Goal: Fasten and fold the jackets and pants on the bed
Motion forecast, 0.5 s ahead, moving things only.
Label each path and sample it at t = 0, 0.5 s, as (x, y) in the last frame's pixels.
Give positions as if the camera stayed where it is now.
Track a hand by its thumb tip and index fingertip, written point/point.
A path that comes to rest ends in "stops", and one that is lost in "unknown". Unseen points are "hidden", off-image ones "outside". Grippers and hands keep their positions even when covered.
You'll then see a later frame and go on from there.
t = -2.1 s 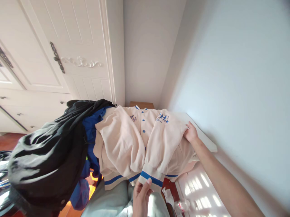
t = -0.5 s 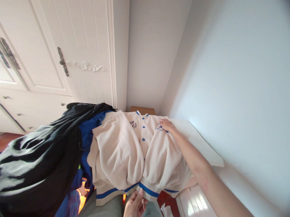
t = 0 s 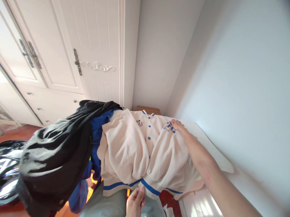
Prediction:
left hand: (143, 187)/(145, 194) (143, 194)/(145, 200)

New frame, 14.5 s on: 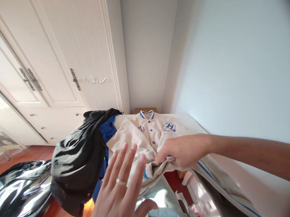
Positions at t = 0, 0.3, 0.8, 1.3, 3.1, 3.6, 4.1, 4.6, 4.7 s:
cream varsity jacket with blue trim: (152, 151) (151, 148) (154, 147) (155, 148) (153, 145) (149, 124) (146, 127) (147, 131) (147, 132)
left hand: (146, 197)/(148, 162) (148, 170)/(153, 155) (159, 167)/(157, 154) (162, 168)/(166, 163) (138, 136)/(138, 143) (143, 106)/(142, 107) (138, 113)/(138, 113) (130, 108)/(128, 109) (130, 108)/(128, 109)
right hand: (175, 163)/(156, 171) (173, 152)/(164, 165) (178, 162)/(167, 167) (178, 173)/(166, 157) unknown

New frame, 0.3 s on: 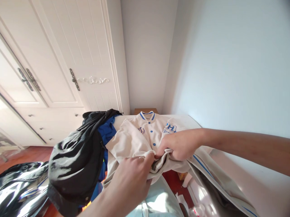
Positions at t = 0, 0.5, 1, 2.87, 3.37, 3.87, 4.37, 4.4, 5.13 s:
cream varsity jacket with blue trim: (152, 151) (156, 150) (156, 151) (154, 148) (150, 125) (146, 128) (147, 133) (147, 133) (150, 127)
left hand: (149, 175)/(154, 158) (161, 171)/(159, 157) (163, 172)/(168, 166) (139, 138)/(138, 146) (143, 107)/(142, 107) (139, 113)/(138, 114) (130, 109)/(128, 110) (130, 109)/(128, 110) (118, 137)/(114, 139)
right hand: (176, 156)/(166, 169) (181, 166)/(169, 171) (181, 178)/(167, 161) unknown

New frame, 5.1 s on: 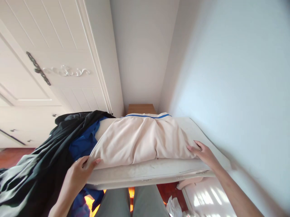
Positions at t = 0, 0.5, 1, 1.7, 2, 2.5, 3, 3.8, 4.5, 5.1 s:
cream varsity jacket with blue trim: (144, 140) (146, 145) (147, 145) (147, 148) (146, 145) (144, 145) (142, 147) (141, 149) (144, 148) (146, 147)
left hand: (98, 159)/(93, 160) (82, 159)/(80, 159) (77, 171)/(79, 168) (109, 134)/(102, 138) (120, 122)/(115, 127) (115, 121)/(113, 125) (126, 118)/(121, 119) (126, 118)/(124, 116) (126, 114)/(126, 114) (127, 116)/(125, 119)
right hand: (188, 145)/(191, 143) (202, 144)/(200, 143) (207, 149)/(204, 147) (197, 140)/(197, 139) unknown

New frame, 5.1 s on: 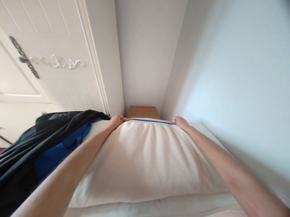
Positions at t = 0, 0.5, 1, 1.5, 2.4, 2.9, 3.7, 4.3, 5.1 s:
left hand: (126, 118)/(124, 122) (139, 127)/(142, 122) (131, 128)/(133, 121) (130, 126)/(130, 121) (125, 127)/(126, 123) (123, 126)/(125, 124) (123, 127)/(125, 124) (123, 127)/(124, 124) (146, 139)/(144, 128)
right hand: (174, 122)/(174, 123) (149, 123)/(147, 120) (162, 127)/(159, 123) (168, 127)/(166, 124) (174, 126)/(172, 125) (175, 125)/(173, 124) (175, 126)/(173, 124) (175, 126)/(173, 125) (155, 132)/(152, 125)

